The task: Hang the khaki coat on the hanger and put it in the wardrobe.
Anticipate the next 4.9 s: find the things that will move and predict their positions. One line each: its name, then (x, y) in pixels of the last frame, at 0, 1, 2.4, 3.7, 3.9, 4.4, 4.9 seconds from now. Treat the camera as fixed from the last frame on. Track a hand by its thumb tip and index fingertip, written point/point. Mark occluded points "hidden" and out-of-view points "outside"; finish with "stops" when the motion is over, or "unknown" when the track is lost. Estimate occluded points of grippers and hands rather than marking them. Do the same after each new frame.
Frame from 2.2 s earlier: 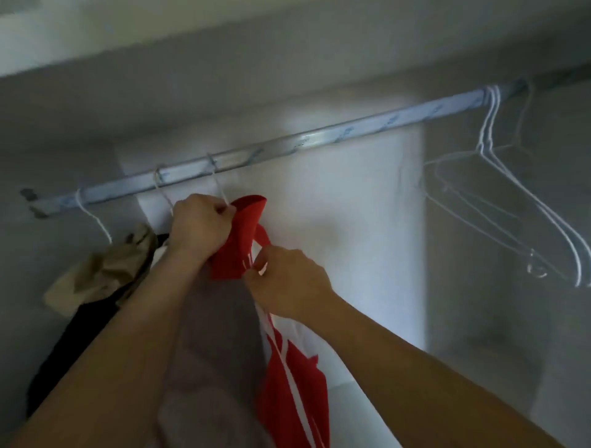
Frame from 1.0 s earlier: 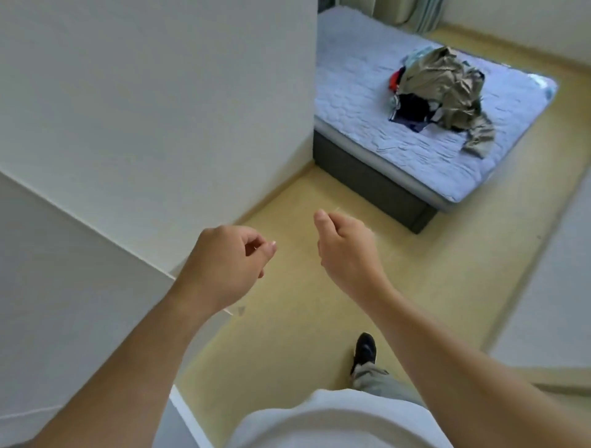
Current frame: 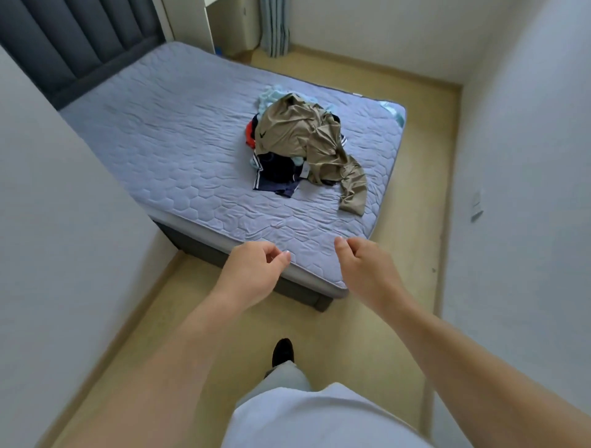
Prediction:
khaki coat: (303, 137) (303, 137) (314, 140) (283, 155) (268, 178) (227, 232) (225, 287)
left hand: (289, 251)/(281, 268) (340, 173)/(344, 174) (347, 108)/(353, 98) (289, 114)/(308, 105) (270, 102)/(277, 106) (247, 81)/(250, 100) (228, 128)/(214, 126)
right hand: (339, 235)/(352, 265) (362, 176)/(363, 181) (379, 114)/(373, 112) (341, 45)/(344, 31) (345, 71)/(336, 75) (320, 139)/(290, 105) (245, 109)/(264, 131)

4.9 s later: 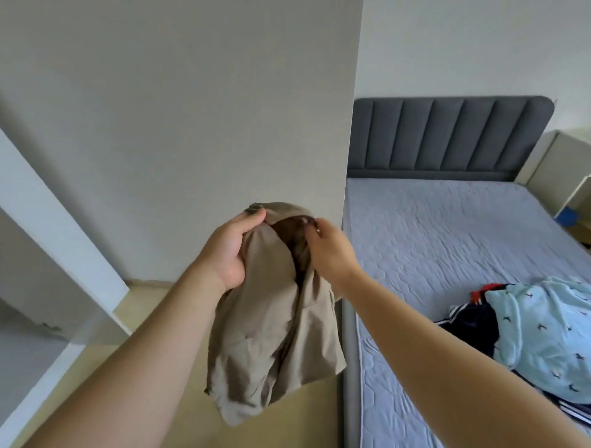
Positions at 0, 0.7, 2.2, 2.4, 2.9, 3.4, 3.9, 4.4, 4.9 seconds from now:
khaki coat: (272, 314) (298, 308) (186, 312) (150, 308) (73, 299) outside outside outside outside
left hand: (267, 215)/(275, 213) (240, 302)/(233, 280) (153, 373)/(168, 349) (144, 376)/(155, 363) (43, 337)/(57, 359) outside outside outside outside
right hand: (309, 222)/(308, 240) (267, 156)/(259, 176) (93, 142)/(90, 164) (70, 147)/(61, 166) outside outside outside outside outside

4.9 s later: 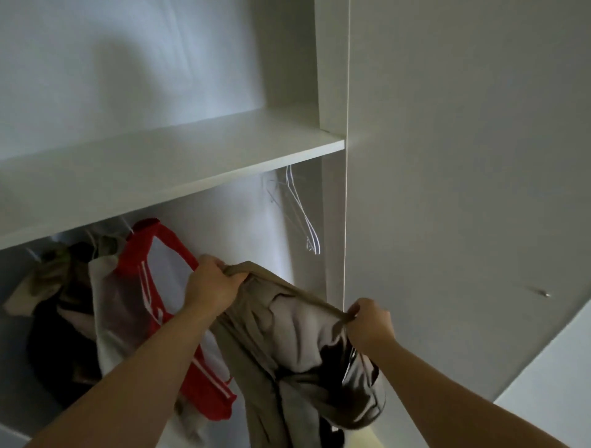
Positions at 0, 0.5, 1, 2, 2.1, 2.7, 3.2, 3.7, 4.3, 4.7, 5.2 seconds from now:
khaki coat: (295, 346) (274, 305) (284, 286) (285, 287) (286, 287) (267, 297) (267, 330) (298, 411) outside (286, 413) (271, 385)
white wire hanger: (300, 212) (300, 212) (300, 212) (282, 211) (282, 208) (259, 214) (275, 241) (308, 320) (333, 320) (333, 301) (336, 264)
left hand: (244, 266)/(226, 268) (261, 266)/(267, 248) (267, 247)/(268, 240) (273, 246)/(272, 236) (270, 245)/(268, 234) (270, 230)/(271, 252) (256, 251)/(259, 259) (282, 315)/(283, 328) (305, 351)/(301, 338) (244, 323)/(257, 347) (227, 302)/(255, 271)
right hand: (357, 325)/(351, 315) (324, 259)/(325, 256) (312, 244)/(324, 238) (297, 229)/(303, 232) (298, 220)/(305, 225) (281, 219)/(288, 226) (304, 280)/(302, 290) (317, 363)/(322, 356) (368, 346)/(364, 369) (361, 354)/(356, 378) (336, 337)/(317, 363)

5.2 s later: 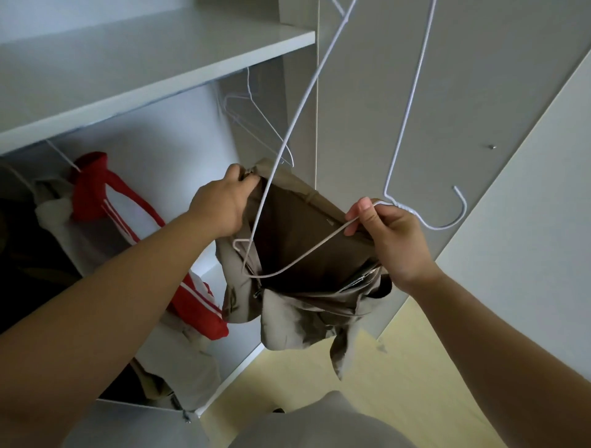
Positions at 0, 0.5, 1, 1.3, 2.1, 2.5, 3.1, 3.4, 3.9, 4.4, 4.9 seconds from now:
khaki coat: (300, 263) (303, 278) (289, 267) (289, 261) (319, 275) (309, 287) (304, 278) (291, 270) (266, 249) (258, 256) (257, 281)
white wire hanger: (342, 148) (350, 143) (313, 229) (317, 226) (315, 222) (319, 233) (313, 234) (304, 214) (270, 198) (257, 203) (256, 224)
left hand: (231, 213)/(252, 179) (215, 215)/(251, 191) (202, 200)/(235, 179) (206, 194)/(227, 173) (277, 203)/(283, 193) (291, 217)/(283, 188) (282, 216)/(281, 224) (273, 204)/(271, 213) (248, 190)/(231, 218) (236, 188)/(203, 222) (230, 193)/(196, 225)
right hand: (361, 200)/(346, 227) (360, 202)/(348, 221) (348, 240)/(351, 247) (336, 234)/(357, 252) (299, 201)/(334, 213) (301, 212)/(325, 220) (330, 201)/(333, 187) (344, 222)/(344, 213) (328, 269)/(334, 271) (311, 206)/(340, 196) (312, 195)/(312, 182)

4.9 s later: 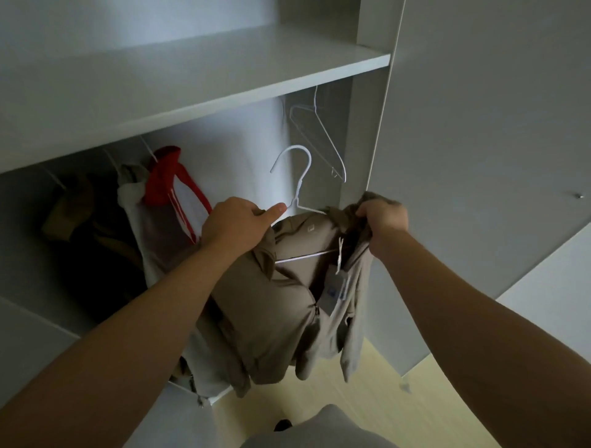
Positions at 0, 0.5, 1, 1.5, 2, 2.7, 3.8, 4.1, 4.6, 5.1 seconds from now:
khaki coat: (291, 291) (323, 281) (332, 268) (303, 247) (271, 197) (275, 191) (271, 182) (269, 190) (260, 188) (258, 191)
white wire hanger: (300, 236) (323, 231) (331, 225) (282, 194) (256, 154) stops
left hand: (282, 202)/(245, 227) (309, 199)/(270, 224) (318, 219)/(308, 210) (268, 200)/(262, 199) (242, 154)/(237, 153) (246, 168)/(239, 162) (234, 166)/(236, 165) (243, 253)/(247, 252) (263, 248)/(250, 255) (243, 267)/(235, 278)
right hand: (360, 216)/(363, 203) (382, 212)/(365, 188) (359, 209)/(358, 215) (297, 173)/(301, 179) (271, 141)/(275, 142) (272, 140)/(273, 140) (266, 243)/(270, 249) (253, 239)/(262, 241) (257, 225)/(257, 224) (252, 225)/(254, 222)

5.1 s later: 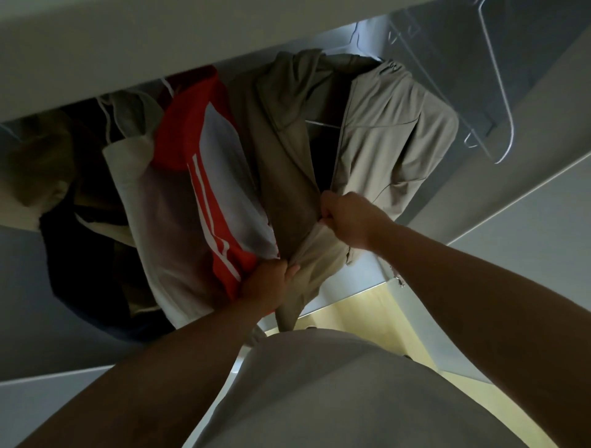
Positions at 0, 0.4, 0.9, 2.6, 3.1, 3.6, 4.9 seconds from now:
khaki coat: (337, 157) (341, 156) (348, 154) (347, 154) (356, 166) (365, 178) (365, 166)
white wire hanger: (344, 88) (344, 88) (344, 88) (349, 74) hidden hidden hidden
left hand: (296, 266)/(283, 276) (322, 229)/(307, 223) (320, 215)/(305, 224) (306, 60)/(295, 51) unknown
right hand: (321, 219)/(327, 215) (311, 216)/(321, 215) (320, 189)/(330, 187) (413, 132)/(404, 112) unknown

